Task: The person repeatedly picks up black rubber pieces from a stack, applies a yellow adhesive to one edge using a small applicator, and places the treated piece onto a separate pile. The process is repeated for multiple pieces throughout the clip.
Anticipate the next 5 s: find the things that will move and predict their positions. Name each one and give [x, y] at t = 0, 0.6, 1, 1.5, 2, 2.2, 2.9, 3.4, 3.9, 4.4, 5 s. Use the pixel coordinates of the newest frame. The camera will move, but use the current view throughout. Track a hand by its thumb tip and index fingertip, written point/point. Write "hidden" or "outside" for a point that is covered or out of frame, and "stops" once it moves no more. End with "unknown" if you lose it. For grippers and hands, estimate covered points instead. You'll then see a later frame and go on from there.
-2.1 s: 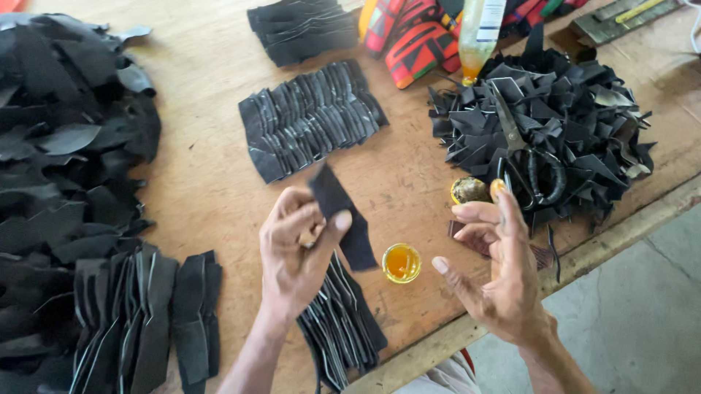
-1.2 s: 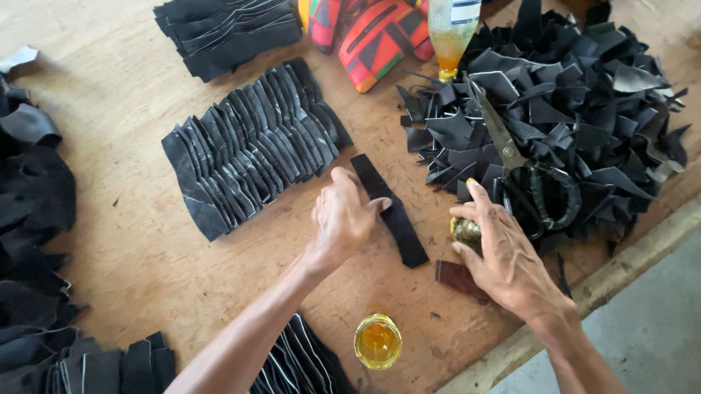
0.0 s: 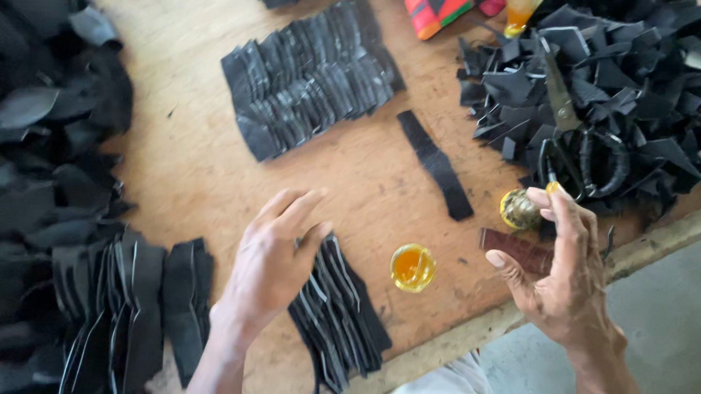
black rubber strip: hidden [305, 322] [305, 322] [305, 322] [290, 307] [290, 292] [364, 330] [356, 327] [362, 314] [354, 307] [363, 318]
left hand: [325, 230]/[319, 192] [291, 272]/[278, 245] [291, 283]/[278, 249] [297, 282]/[278, 259] [282, 269]/[269, 256] [299, 276]/[280, 237] [359, 309]/[360, 245] [352, 303]/[349, 235] [353, 293]/[342, 208] [350, 284]/[339, 207] [360, 299]/[350, 215]
right hand: [488, 257]/[556, 187] [431, 320]/[481, 238] [444, 316]/[431, 266] [434, 305]/[422, 253] [442, 306]/[432, 260] [461, 315]/[459, 282] [381, 329]/[375, 236] [385, 311]/[370, 261] [391, 304]/[369, 289] [389, 326]/[367, 299] [383, 257]/[369, 219]

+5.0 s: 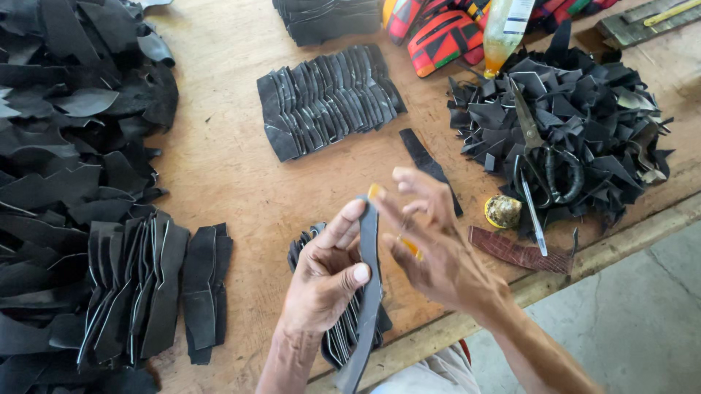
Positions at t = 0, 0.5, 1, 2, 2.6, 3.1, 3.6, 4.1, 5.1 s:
black rubber strip: [370, 288] [369, 262] [352, 252] [373, 246] [355, 216] [347, 205] [363, 223] [333, 172] [414, 191]
left hand: [367, 273]/[359, 205] [358, 257]/[350, 209] [345, 254]/[342, 225] [367, 281]/[366, 230] [363, 271]/[347, 200] [361, 262]/[340, 192] [369, 281]/[355, 205] [338, 207]/[335, 172] [415, 185]/[414, 175]
right hand: [387, 243]/[379, 200] [415, 268]/[380, 257] [429, 294]/[424, 253] [393, 311]/[391, 233] [395, 304]/[388, 275] [390, 313]/[373, 301] [384, 260]/[378, 214] [461, 290]/[480, 246] [456, 251]/[472, 200]

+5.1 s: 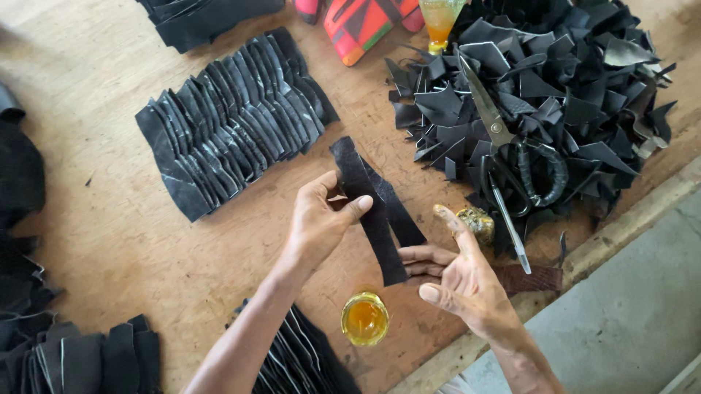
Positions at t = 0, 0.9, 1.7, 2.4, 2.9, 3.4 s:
black rubber strip: [370, 210] [375, 201] [378, 194] stops
black rubber strip: hidden hidden [277, 373] [270, 373] [259, 375] [263, 381]
left hand: [371, 200]/[369, 185] [374, 197]/[335, 158] [243, 329]/[230, 290] [255, 326]/[221, 309] [253, 342]/[242, 334] [276, 342]/[242, 294]
right hand: [425, 288]/[440, 204] [412, 268]/[430, 212] [403, 344]/[414, 241] [396, 343]/[372, 295] [411, 345]/[395, 303] outside/[394, 341]

